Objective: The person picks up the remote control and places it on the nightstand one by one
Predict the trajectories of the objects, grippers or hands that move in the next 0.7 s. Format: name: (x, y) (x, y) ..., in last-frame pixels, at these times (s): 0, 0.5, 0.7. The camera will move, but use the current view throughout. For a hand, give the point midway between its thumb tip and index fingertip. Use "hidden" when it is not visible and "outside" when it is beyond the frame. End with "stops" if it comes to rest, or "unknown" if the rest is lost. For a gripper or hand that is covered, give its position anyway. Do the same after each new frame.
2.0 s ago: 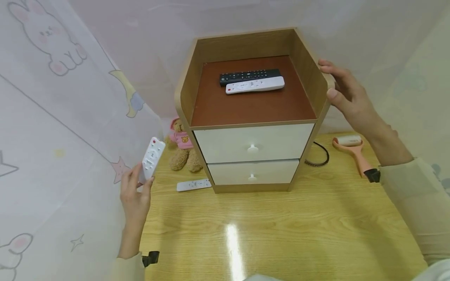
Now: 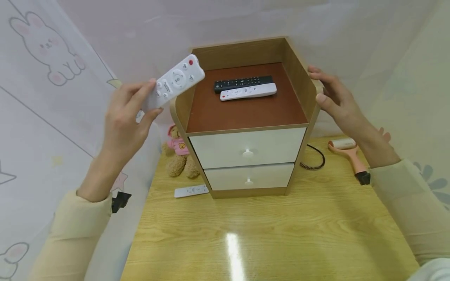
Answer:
white remote control with red button: (172, 84) (196, 77) (210, 81)
left hand: (153, 95) (170, 87) (182, 88)

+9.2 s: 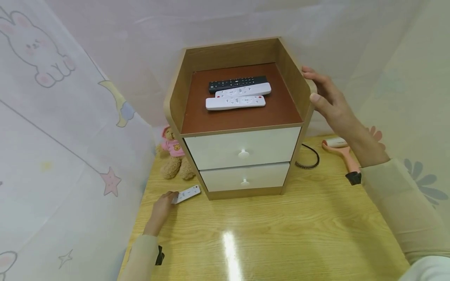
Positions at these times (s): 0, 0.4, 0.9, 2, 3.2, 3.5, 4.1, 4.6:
white remote control with red button: (186, 195) (176, 193) (166, 190) (151, 172) (147, 140) (151, 136) (135, 129) (144, 106)
left hand: (171, 199) (162, 199) (154, 198) (139, 181) (133, 151) (136, 147) (123, 142) (132, 120)

